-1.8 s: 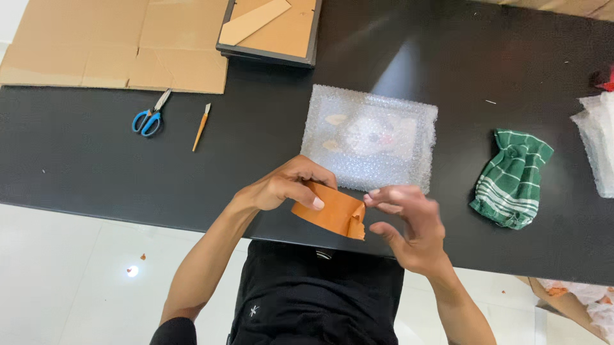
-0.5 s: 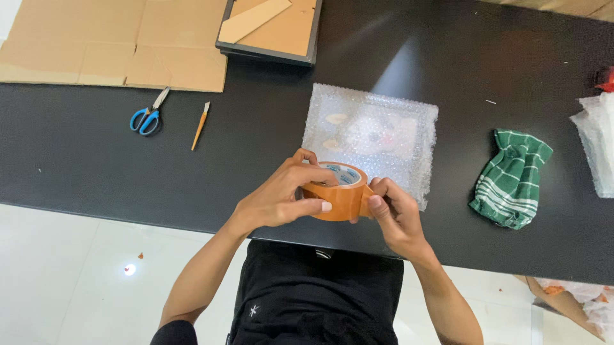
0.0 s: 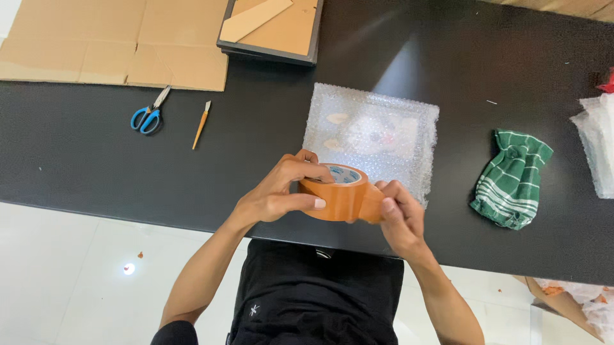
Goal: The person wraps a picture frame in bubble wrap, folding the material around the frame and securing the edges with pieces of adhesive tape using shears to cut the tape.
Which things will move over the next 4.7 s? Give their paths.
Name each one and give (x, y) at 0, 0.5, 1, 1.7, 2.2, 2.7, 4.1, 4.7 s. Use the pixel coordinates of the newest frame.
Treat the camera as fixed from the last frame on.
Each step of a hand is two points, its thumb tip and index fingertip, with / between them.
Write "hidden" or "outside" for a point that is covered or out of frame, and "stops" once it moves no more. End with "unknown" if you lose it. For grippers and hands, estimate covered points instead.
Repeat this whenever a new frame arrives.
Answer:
orange tape roll: (335, 192) (325, 179) (330, 180) (322, 191) (309, 194) (308, 202) (317, 179) (245, 164)
left hand: (322, 205)/(332, 196) (319, 205)/(325, 195) (321, 212)/(327, 206) (308, 211)/(316, 205) (290, 213)/(300, 206) (298, 203)/(307, 193) (317, 187)/(323, 180) (246, 157)/(245, 150)
right hand: (388, 200)/(382, 217) (383, 201)/(380, 182) (352, 205)/(363, 201) (367, 198)/(374, 205) (368, 196)/(372, 200) (359, 204)/(361, 205) (318, 196)/(327, 163) (250, 178)/(256, 177)

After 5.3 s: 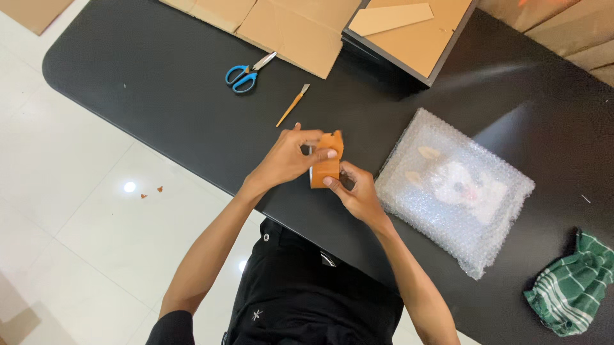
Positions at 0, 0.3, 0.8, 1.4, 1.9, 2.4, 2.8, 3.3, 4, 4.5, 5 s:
orange tape roll: (325, 169) (325, 162) (297, 163) (240, 144) (282, 138) (363, 137) (376, 150) (369, 152) (359, 152) (287, 122) (287, 122)
blue-handled scissors: (248, 73) (248, 73) (248, 73) (268, 81) (319, 105) (436, 147) (435, 151) (407, 144) (400, 147) (408, 127) (375, 109)
piece of orange tape: hidden hidden hidden hidden hidden hidden hidden hidden (382, 129) (360, 91) (334, 126)
orange-handled craft knife: (293, 105) (293, 105) (293, 105) (300, 94) (306, 95) (311, 96) stops
left hand: (332, 154)/(327, 154) (329, 138)/(331, 137) (290, 142)/(295, 138) (212, 127)/(213, 121) (272, 120)/(274, 112) (377, 117)/(382, 111) (401, 135)/(411, 130) (393, 138)/(399, 131) (382, 138)/(388, 131) (359, 94)/(361, 85) (334, 126)/(335, 120)
right hand: (324, 176)/(330, 183) (324, 171)/(327, 172) (246, 89)/(248, 83) (259, 97)/(260, 92) (332, 124)/(329, 114) (437, 173)/(450, 148) (441, 174)/(449, 145) (412, 165)/(416, 137) (404, 161)/(407, 147) (402, 149)/(414, 133) (376, 124)/(383, 119)

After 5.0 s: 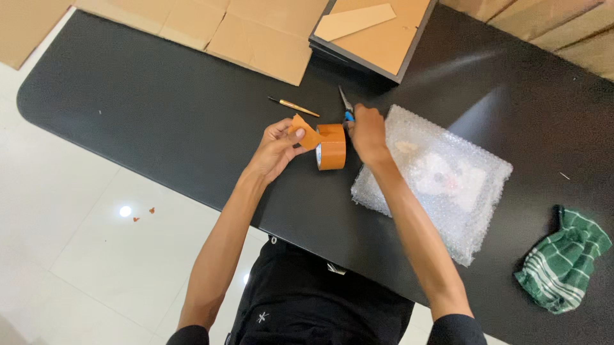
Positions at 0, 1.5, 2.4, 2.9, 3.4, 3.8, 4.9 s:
piece of orange tape: (305, 132) (340, 141) (394, 140) (382, 126) (384, 170) (390, 170) (403, 201)
left hand: (305, 132)/(305, 127) (339, 138)/(337, 136) (396, 136)/(395, 133) (383, 122)/(382, 122) (385, 168)/(384, 167) (393, 169)/(393, 162) (408, 212)/(406, 204)
right hand: (351, 126)/(358, 120) (368, 168)/(365, 166) (468, 155)/(476, 135) (464, 149)/(466, 148) (411, 229)/(409, 220) (399, 226)/(411, 212) (410, 208)/(411, 207)

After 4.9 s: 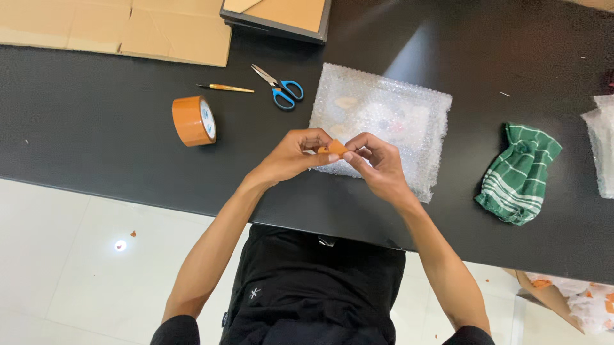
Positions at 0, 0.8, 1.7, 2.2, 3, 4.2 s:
piece of orange tape: (335, 149) (312, 166) (299, 189) (304, 204) (310, 194) (305, 199)
piece of orange tape: hidden (346, 145) (317, 175) (318, 181) (315, 173) (316, 171)
left hand: (340, 158)/(338, 151) (315, 164)/(316, 156) (297, 180)/(309, 180) (306, 203)/(310, 194) (312, 186)/(311, 184) (306, 193)/(300, 192)
right hand: (344, 154)/(345, 153) (349, 147)/(358, 144) (327, 158)/(334, 162) (327, 172)/(324, 162) (316, 157)/(316, 158) (325, 156)/(328, 156)

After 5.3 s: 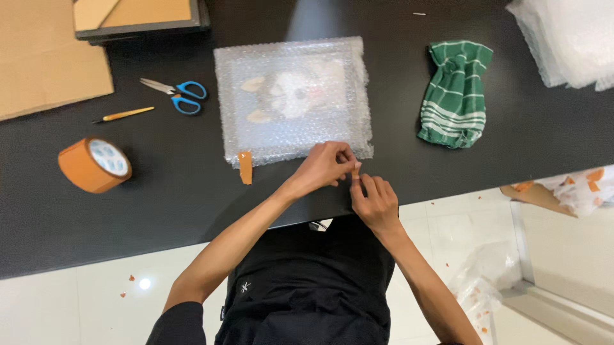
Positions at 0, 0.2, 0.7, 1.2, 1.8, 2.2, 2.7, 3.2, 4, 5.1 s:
bubble-wrapped picture frame: (293, 100) (293, 100) (293, 100) (293, 100) (293, 100) (293, 100) (293, 100) (292, 101) (292, 103) (302, 80)
piece of orange tape: (356, 166) (358, 160) (356, 157) (353, 154) (350, 154) (350, 153) (350, 155) (346, 156) (356, 149) (384, 5)
piece of orange tape: (246, 167) (246, 167) (246, 167) (246, 167) (246, 167) (246, 167) (246, 167) (246, 167) (221, 149) (202, 27)
left hand: (357, 164)/(354, 163) (359, 149)/(355, 153) (350, 157)/(348, 146) (350, 150)/(348, 147) (347, 148)/(347, 144) (349, 147)/(349, 143) (349, 141)/(346, 138) (220, 116)/(210, 104) (197, 107)/(198, 95) (190, 72)/(195, 54)
right hand: (357, 178)/(356, 181) (361, 171)/(356, 171) (357, 168)/(354, 160) (352, 168)/(349, 156) (349, 167)/(347, 160) (349, 168)/(349, 159) (347, 172)/(349, 163) (365, 117)/(378, 104) (373, 123)/(354, 95) (369, 63)/(383, 49)

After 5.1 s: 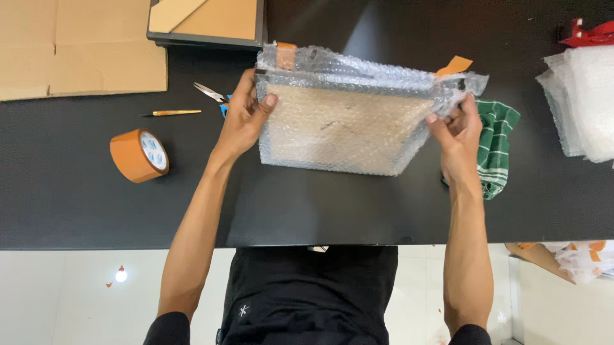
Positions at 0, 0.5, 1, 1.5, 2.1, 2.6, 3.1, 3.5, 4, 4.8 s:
bubble-wrapped picture frame: (353, 113) (352, 113) (353, 115) (354, 116) (343, 121) (338, 125) (341, 122) (341, 121) (344, 124) (346, 139)
piece of orange tape: (454, 67) (449, 78) (434, 100) (429, 101) (435, 106) (428, 113) (419, 109) (415, 109) (413, 111) (433, 127)
piece of orange tape: (285, 56) (282, 55) (282, 54) (282, 55) (282, 59) (264, 53) (269, 88) (274, 88) (277, 92) (275, 121)
left hand: (273, 94)/(275, 78) (276, 93)/(271, 77) (276, 91)/(270, 75) (275, 94)/(269, 75) (271, 100)/(266, 80) (268, 101)/(266, 82) (271, 95)/(263, 69) (265, 97)/(259, 72) (249, 98)/(257, 74) (273, 138)/(263, 97)
right hand: (429, 113)/(443, 103) (456, 70)/(459, 72) (438, 112)/(431, 115) (430, 136)/(418, 116) (363, 30)/(384, 67) (259, 48)/(272, 59) (275, 99)/(268, 101) (274, 113)/(270, 114) (270, 148)/(259, 117) (422, 148)/(446, 101)

